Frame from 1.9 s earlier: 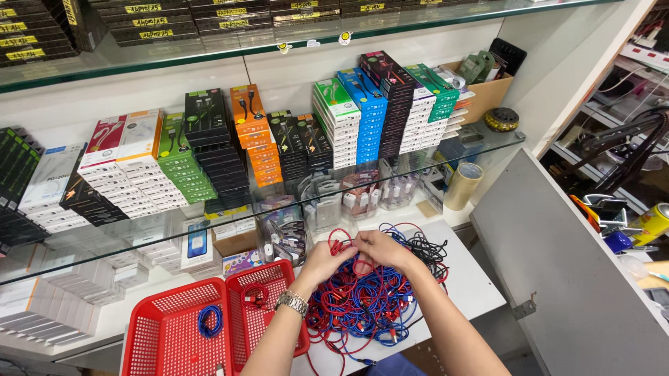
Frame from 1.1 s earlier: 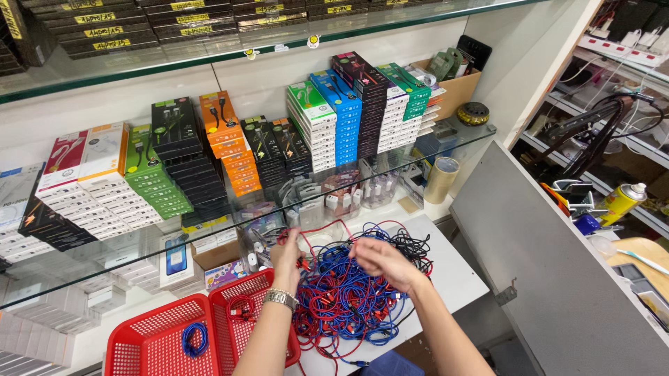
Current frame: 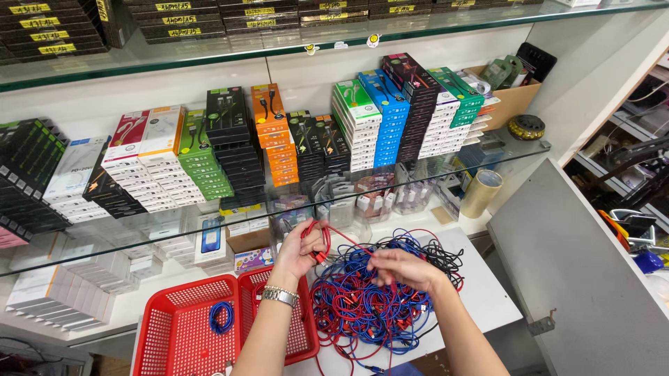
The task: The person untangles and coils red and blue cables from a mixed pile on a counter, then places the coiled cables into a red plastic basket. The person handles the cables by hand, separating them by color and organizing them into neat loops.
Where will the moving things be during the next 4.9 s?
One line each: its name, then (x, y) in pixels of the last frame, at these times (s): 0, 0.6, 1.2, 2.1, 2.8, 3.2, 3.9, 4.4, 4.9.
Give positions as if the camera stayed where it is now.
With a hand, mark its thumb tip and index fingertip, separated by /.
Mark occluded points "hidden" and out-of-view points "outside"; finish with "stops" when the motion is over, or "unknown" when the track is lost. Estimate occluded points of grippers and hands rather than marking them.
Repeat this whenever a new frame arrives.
red braided cable: (326, 242) (338, 239) (342, 237) (359, 260) (345, 252) (351, 249) (356, 264) (336, 268) (342, 264)
left hand: (312, 219)/(326, 225) (319, 219)/(336, 228) (348, 227)/(356, 232) (360, 240)/(363, 259) (349, 239)/(355, 253) (348, 229)/(360, 244) (356, 250)/(361, 271) (345, 259)/(341, 280) (338, 246)/(341, 256)
right hand: (373, 260)/(370, 269) (377, 254)/(381, 268) (359, 274)/(352, 277) (391, 260)/(382, 267) (369, 252)/(362, 264) (369, 253)/(366, 261) (381, 249)/(376, 253) (358, 274)/(357, 279) (349, 258)/(340, 254)

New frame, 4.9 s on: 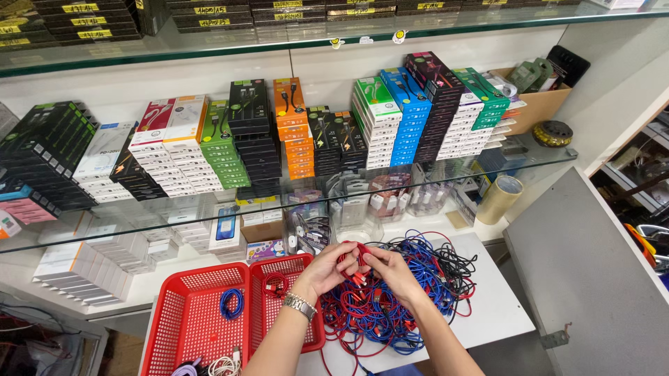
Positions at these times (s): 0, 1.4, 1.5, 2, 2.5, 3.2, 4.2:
red braided cable: (356, 261) (354, 247) (348, 244) (349, 245) (335, 251) (295, 267) (270, 280)
left hand: (353, 243)/(356, 253) (348, 243)/(343, 237) (340, 239)/(336, 233) (340, 244)/(343, 236) (326, 253)/(324, 247) (278, 267)/(277, 257) (273, 289)/(267, 282)
right hand: (364, 256)/(354, 250) (351, 257)/(366, 246) (352, 264)/(364, 243) (369, 247)/(362, 242) (347, 248)/(343, 245) (306, 263)/(303, 256) (280, 279)/(289, 271)

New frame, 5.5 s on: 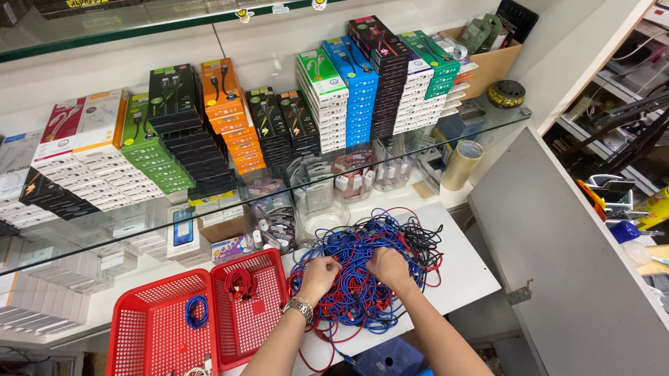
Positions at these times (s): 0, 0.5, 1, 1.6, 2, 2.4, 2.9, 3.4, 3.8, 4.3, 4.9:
red braided cable: hidden (330, 276) (327, 250) (311, 247) (293, 246) (310, 252) (325, 251) (339, 219) (333, 228) (327, 234) (323, 233)
left hand: (337, 265)/(339, 267) (325, 271)/(324, 270) (303, 245)/(310, 246) (287, 241)/(296, 244) (288, 243)/(286, 235) (264, 249)/(268, 248) (334, 244)/(341, 246) (317, 240)/(321, 218) (341, 233)/(349, 239) (280, 226)/(286, 219) (310, 238)/(313, 252)
right hand: (370, 263)/(378, 262) (329, 290)/(330, 276) (334, 241)/(334, 244) (362, 228)/(357, 230) (320, 272)/(312, 260) (381, 223)/(391, 230) (355, 232)/(346, 227) (377, 212)/(377, 231) (343, 222)/(336, 217) (418, 210)/(414, 222) (371, 221)/(368, 226)

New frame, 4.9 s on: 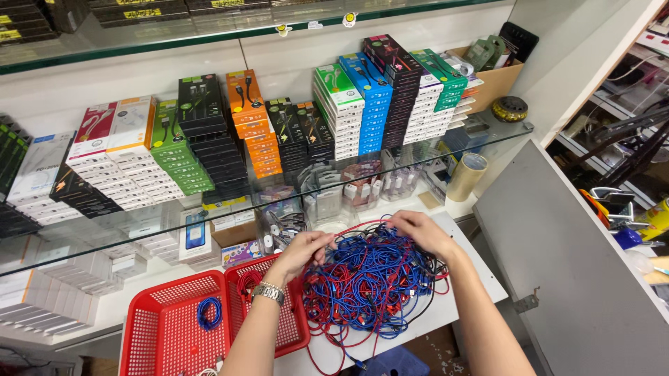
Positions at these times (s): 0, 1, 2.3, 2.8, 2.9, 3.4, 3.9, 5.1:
red braided cable: (345, 232) (312, 227) (361, 244) (341, 220) (366, 239) (340, 216) (346, 239) (344, 247)
left hand: (333, 236)/(335, 250) (320, 209)/(333, 215) (354, 242)/(355, 263) (359, 218)/(358, 226) (368, 238)/(363, 257) (354, 214)/(359, 218) (336, 223)/(348, 239) (351, 233)/(346, 244)
right hand: (391, 222)/(387, 227) (323, 281)/(324, 300) (384, 229)/(378, 240) (380, 244)/(371, 252) (391, 232)/(382, 239) (357, 265)/(348, 275) (385, 243)/(379, 249) (352, 264)/(354, 260)

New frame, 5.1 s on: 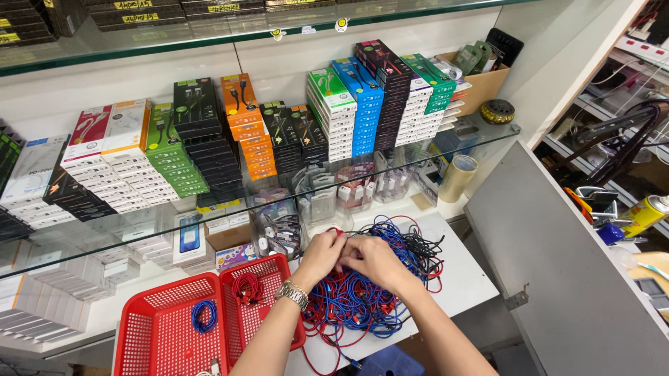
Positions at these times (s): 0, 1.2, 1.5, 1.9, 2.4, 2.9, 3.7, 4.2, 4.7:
red braided cable: (339, 245) (347, 238) (355, 238) (345, 237) (295, 256) (264, 282) (266, 283) (274, 285) (274, 285)
left hand: (345, 232)/(341, 243) (343, 239)/(334, 239) (348, 237)/(354, 239) (339, 237)/(339, 238) (287, 265)/(277, 257) (266, 295)/(260, 294) (264, 293)/(264, 292) (303, 255)/(306, 254) (356, 255)/(362, 256)
right hand: (346, 262)/(348, 258) (358, 233)/(359, 229) (376, 229)/(368, 219) (367, 231)/(356, 232) (302, 252)/(300, 244) (266, 273)/(260, 267) (269, 269)/(261, 267) (306, 248)/(305, 246) (400, 255)/(399, 253)

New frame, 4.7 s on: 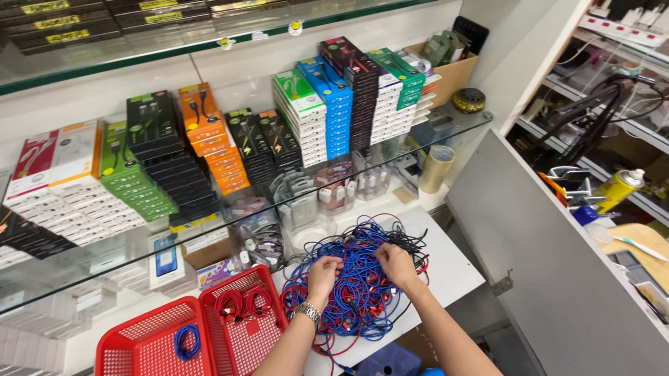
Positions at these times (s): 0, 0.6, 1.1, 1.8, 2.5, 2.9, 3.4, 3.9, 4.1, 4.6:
blue braided cable: hidden (365, 257) (371, 211) (334, 243) (317, 232) (321, 225) (296, 225) (313, 239) (311, 233) (332, 231)
left hand: (335, 260)/(341, 260) (351, 262)/(356, 255) (362, 262)/(354, 236) (333, 247)/(343, 252) (286, 222)/(293, 236) (349, 256)/(349, 245) (309, 226)/(320, 234) (336, 255)/(340, 258) (330, 250)/(334, 251) (333, 234)/(339, 236)
right hand: (379, 255)/(378, 254) (371, 262)/(375, 255) (379, 206)/(381, 207) (353, 248)/(348, 233) (345, 258)/(347, 266) (338, 225)/(333, 235) (331, 283)/(322, 276) (328, 232)/(326, 238) (339, 227)/(335, 234) (349, 258)/(344, 266)

